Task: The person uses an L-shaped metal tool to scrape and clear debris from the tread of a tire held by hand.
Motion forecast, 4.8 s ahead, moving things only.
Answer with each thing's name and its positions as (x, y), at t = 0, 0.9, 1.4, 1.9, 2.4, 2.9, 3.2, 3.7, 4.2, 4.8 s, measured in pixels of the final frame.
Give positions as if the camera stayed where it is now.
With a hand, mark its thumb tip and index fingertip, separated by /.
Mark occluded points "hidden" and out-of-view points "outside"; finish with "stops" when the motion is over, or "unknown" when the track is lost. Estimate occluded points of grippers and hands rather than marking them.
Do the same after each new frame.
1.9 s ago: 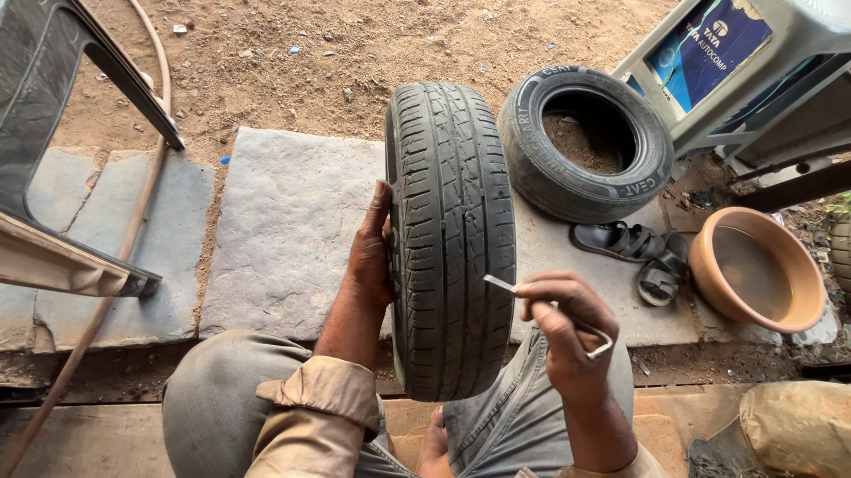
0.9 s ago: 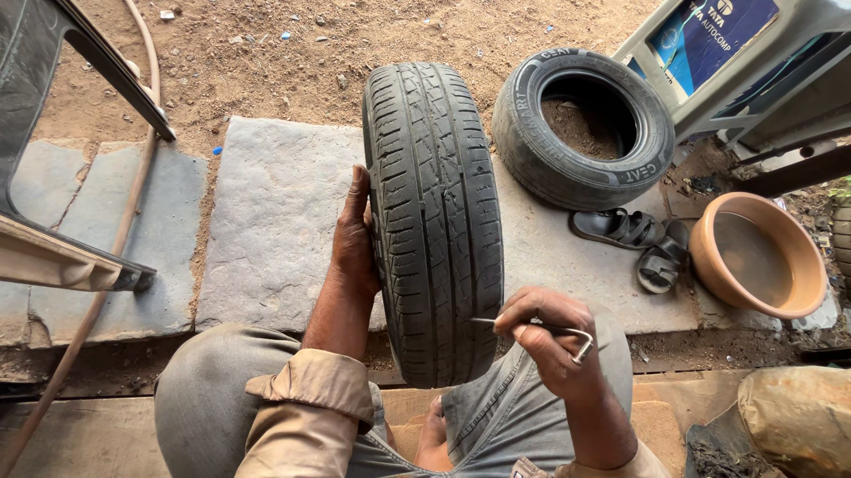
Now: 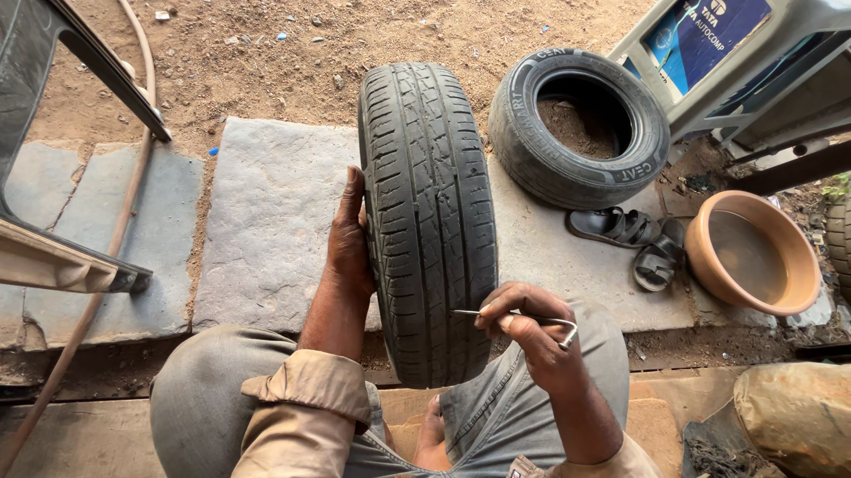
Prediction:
worn black tire with patterned tread: (429, 223) (424, 225) (423, 224) (418, 221) (419, 221) (418, 220) (418, 222) (420, 219) (416, 215) (406, 195)
L-shaped metal tool: (519, 316) (513, 325) (463, 372) (496, 353) (503, 349) (463, 367) (465, 366) (493, 348) (482, 343) (513, 302)
left hand: (351, 173)/(407, 175) (343, 176)/(395, 177) (340, 173)/(397, 177) (336, 172)/(395, 173) (336, 172)/(393, 169) (336, 175)/(391, 166) (336, 176)/(389, 167) (338, 175)/(394, 166) (331, 181)/(380, 166) (321, 188)/(368, 167)
right hand: (509, 321)/(487, 316) (498, 327)/(477, 323) (456, 358)/(446, 343) (487, 346)/(472, 339) (491, 345)/(474, 335) (451, 361)/(448, 340) (456, 359)/(448, 341) (483, 337)/(473, 328) (471, 330)/(465, 315) (502, 294)/(496, 285)

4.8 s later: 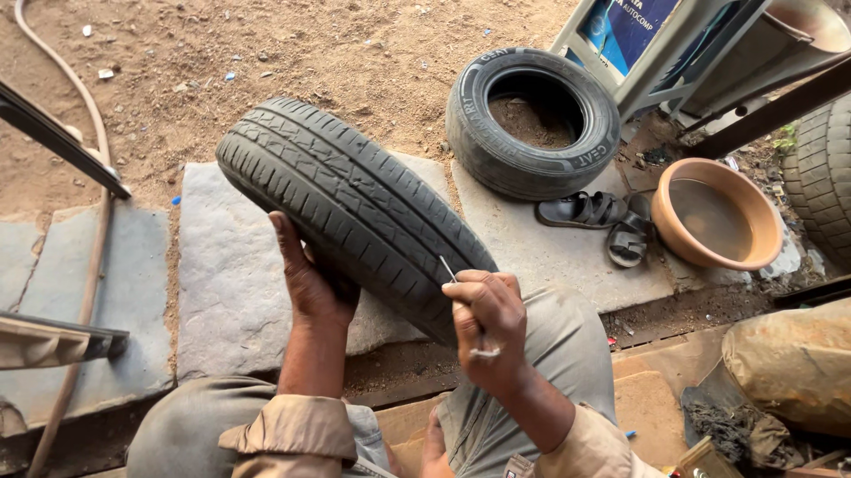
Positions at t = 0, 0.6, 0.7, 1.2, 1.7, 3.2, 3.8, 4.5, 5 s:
worn black tire with patterned tread: (359, 215) (367, 224) (364, 221) (362, 221) (361, 225) (375, 237) (368, 236) (376, 234) (374, 233)
L-shaped metal tool: (471, 305) (498, 282) (493, 288) (449, 326) (485, 286) (454, 328) (451, 326) (487, 306) (484, 306)
left hand: (270, 222)/(319, 193) (275, 218)/(323, 191) (273, 219)/(319, 189) (267, 224)/(316, 192) (266, 222)/(313, 193) (303, 214)/(354, 203) (294, 212)/(345, 199) (304, 213)/(351, 200) (304, 213)/(352, 197)
right hand: (460, 299)/(452, 291) (482, 284)/(473, 277) (475, 292)/(469, 284) (437, 314)/(442, 300) (478, 288)/(466, 283) (443, 311)/(441, 306) (438, 316)/(438, 304) (474, 305)/(466, 298) (471, 306)/(463, 296)

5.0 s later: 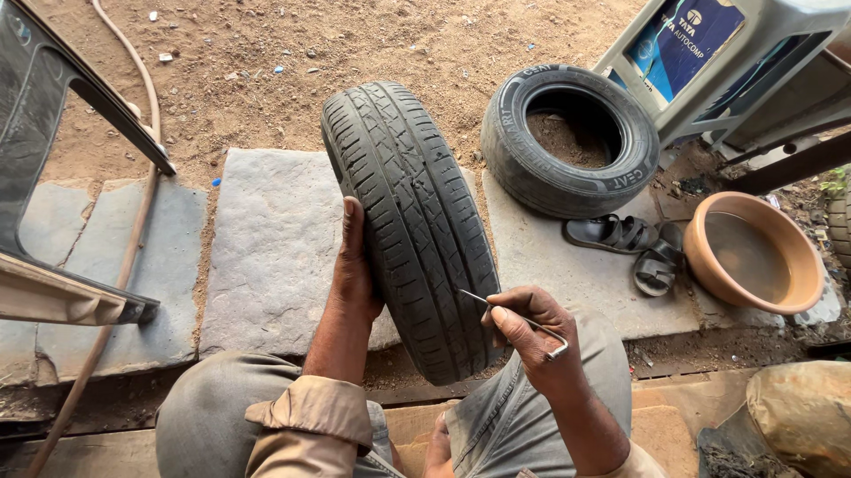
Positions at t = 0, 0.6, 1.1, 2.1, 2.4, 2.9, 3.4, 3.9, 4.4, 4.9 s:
worn black tire with patterned tread: (412, 231) (412, 231) (415, 237) (419, 239) (421, 239) (426, 241) stops
L-shaped metal tool: (516, 316) (472, 354) (509, 321) (534, 310) (531, 296) (505, 269) (489, 248) (507, 224) stops
left hand: (348, 205)/(392, 194) (347, 206)/(396, 198) (350, 207)/(395, 199) (359, 210)/(402, 203) (362, 209)/(403, 207) (373, 212)/(416, 212) (376, 214)/(419, 218) stops
right hand: (502, 314)/(495, 304) (465, 340)/(466, 329) (491, 319)/(482, 322) (507, 327)/(521, 272) (540, 292)/(501, 275) (497, 274)/(486, 245) (480, 247)/(471, 223) (504, 223)/(487, 213) (495, 220)/(480, 208) (503, 219)/(487, 207)

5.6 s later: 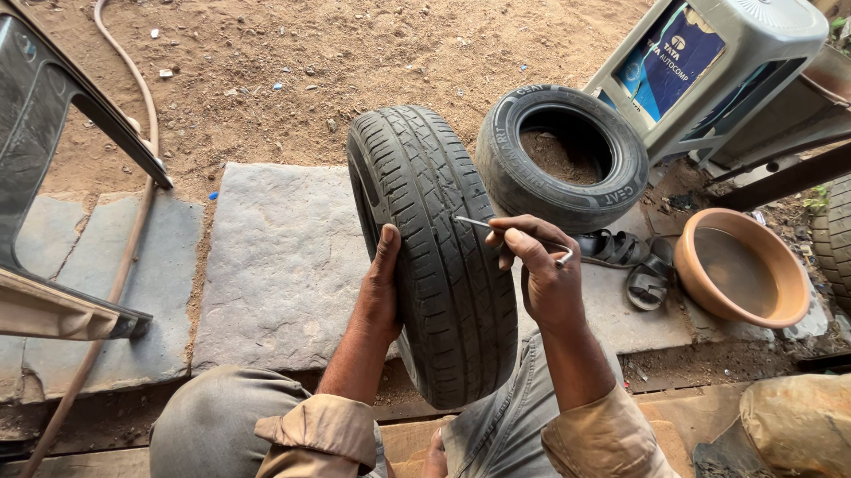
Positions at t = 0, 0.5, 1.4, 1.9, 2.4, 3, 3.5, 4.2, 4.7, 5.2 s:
L-shaped metal tool: (516, 234) (516, 234) (520, 239) (507, 246) (514, 238) (515, 235) (513, 233) (514, 233) (515, 234) (538, 237)
right hand: (513, 233)/(497, 224) (514, 235)/(498, 226) (513, 238)/(498, 232) (499, 242)/(487, 228) (508, 236)/(493, 225) (510, 234)/(497, 223) (509, 233)/(496, 222) (508, 234)/(495, 221) (510, 233)/(497, 220) (538, 230)/(524, 216)

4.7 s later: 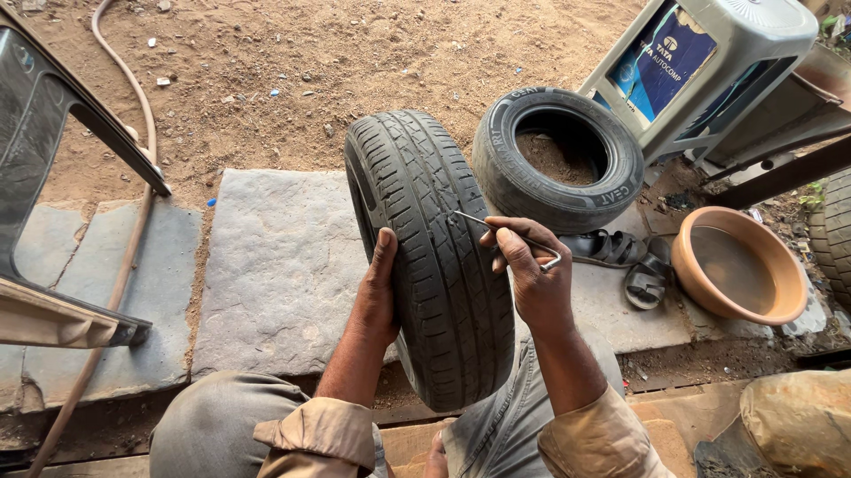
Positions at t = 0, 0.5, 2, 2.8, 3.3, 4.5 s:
worn black tire with patterned tread: (429, 259) (430, 260) (428, 303) stops
L-shaped metal tool: (511, 235) (534, 237) (510, 270) (550, 294) (549, 314) (530, 244)
left hand: (384, 234)/(422, 237) (379, 232)/(419, 234) (342, 224)/(400, 225) (340, 222)/(401, 217) (340, 221)/(398, 215) (345, 224)/(403, 220)
right hand: (505, 234)/(492, 221) (533, 231)/(519, 216) (500, 254)/(476, 246) (549, 302)/(537, 276) (556, 319)/(538, 310) (541, 239)/(520, 248)

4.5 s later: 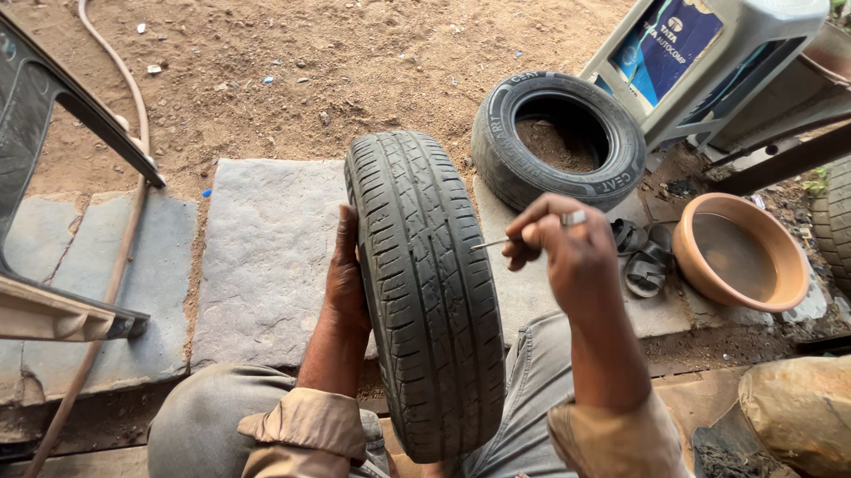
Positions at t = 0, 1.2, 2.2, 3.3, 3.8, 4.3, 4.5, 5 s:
worn black tire with patterned tread: (425, 293) (432, 294) (429, 294) (417, 257) (415, 247) stops
L-shaped metal tool: (527, 232) (499, 283) (507, 290) (515, 294) (522, 305) (534, 311) (532, 336) (512, 356)
right hand: (538, 227)/(516, 236) (492, 278)/(492, 265) (501, 284)/(501, 269) (514, 290)/(500, 281) (525, 306)/(509, 298) (538, 312)/(518, 305) (536, 339)/(516, 333) (508, 353)/(495, 345)

